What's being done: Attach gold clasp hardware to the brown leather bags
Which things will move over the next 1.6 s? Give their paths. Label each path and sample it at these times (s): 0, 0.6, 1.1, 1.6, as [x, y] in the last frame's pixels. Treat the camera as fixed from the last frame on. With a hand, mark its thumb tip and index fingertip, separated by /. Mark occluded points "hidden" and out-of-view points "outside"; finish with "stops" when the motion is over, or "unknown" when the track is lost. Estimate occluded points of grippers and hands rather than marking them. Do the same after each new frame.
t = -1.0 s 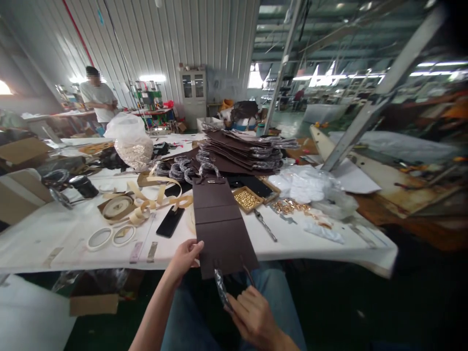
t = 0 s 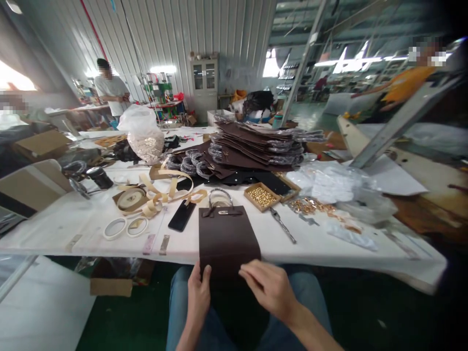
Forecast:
left hand: [210, 263]/[211, 257] [206, 248]/[197, 237] [213, 221]/[203, 219] [215, 219]/[206, 223]
right hand: [245, 270]/[239, 265] [231, 225]/[236, 214] [242, 213]/[241, 213] [248, 207]/[243, 207]

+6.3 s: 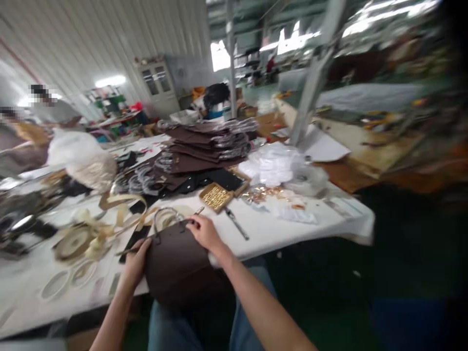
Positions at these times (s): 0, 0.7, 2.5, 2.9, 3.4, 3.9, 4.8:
brown leather bag panel with handles: [180, 265] [170, 269] [168, 269] [168, 268] [152, 264] [158, 255] [166, 280]
small gold clasp: hidden hidden [249, 198] [207, 219] [148, 250] [163, 234] [157, 236]
left hand: [155, 231]/[151, 235] [146, 244]/[147, 251] [144, 245]/[145, 248] [145, 243]/[140, 243] [131, 244]/[117, 230] [153, 237]/[162, 232] [159, 239]/[164, 231]
right hand: [187, 229]/[183, 223] [183, 232]/[180, 222] [249, 200]/[250, 194] [206, 223]/[208, 217] [146, 254]/[149, 250] [163, 239]/[170, 234] [164, 235]/[154, 235]

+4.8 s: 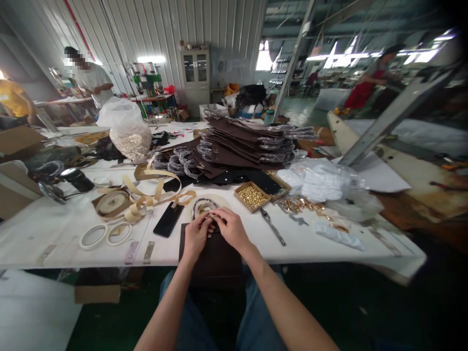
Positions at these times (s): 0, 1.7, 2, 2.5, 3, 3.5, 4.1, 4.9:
brown leather bag panel with handles: [214, 256] [202, 231] [205, 234] [211, 256] [214, 256] [215, 257] [224, 267] [224, 270]
small gold clasp: [209, 214] hidden hidden [207, 216] [211, 220] [213, 219] [220, 222] [220, 225]
left hand: [211, 218]/[211, 212] [211, 214]/[216, 217] [211, 215]/[214, 217] [208, 218]/[209, 213] [213, 223]/[213, 216] [214, 220]/[214, 214] [218, 226]/[218, 216] [220, 226]/[220, 223]

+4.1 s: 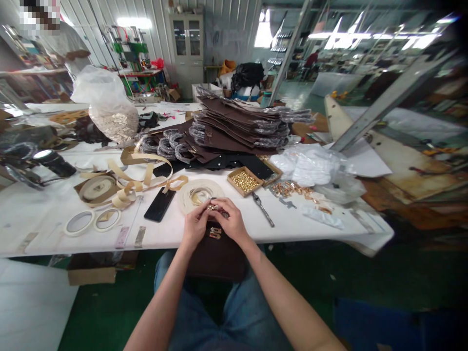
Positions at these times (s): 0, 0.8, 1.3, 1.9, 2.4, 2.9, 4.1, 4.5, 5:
brown leather bag panel with handles: [216, 249] [215, 251] [217, 251] [215, 254] [211, 244] [208, 234] [207, 248] [209, 242] [210, 242]
small gold clasp: [212, 207] [213, 209] [214, 208] [210, 205] [219, 206] [228, 207] hidden [213, 207] [209, 217]

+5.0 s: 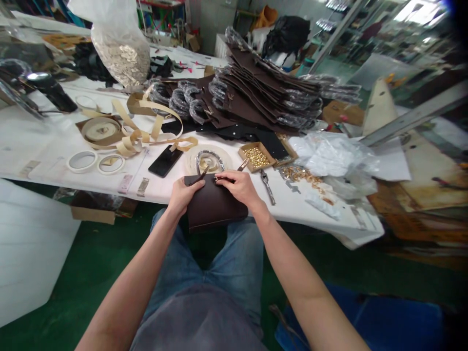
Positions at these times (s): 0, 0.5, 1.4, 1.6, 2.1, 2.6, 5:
left hand: [205, 181]/[201, 181] [204, 181]/[200, 182] [204, 181]/[201, 182] [204, 181]/[201, 183] [204, 182]/[201, 183] [204, 181]/[200, 184] [212, 190]/[204, 194]
right hand: [218, 180]/[215, 176] [217, 181]/[212, 179] [215, 182]/[210, 185] [216, 184]/[210, 185] [217, 186]/[211, 185] [218, 187]/[212, 187] [222, 193]/[227, 192]

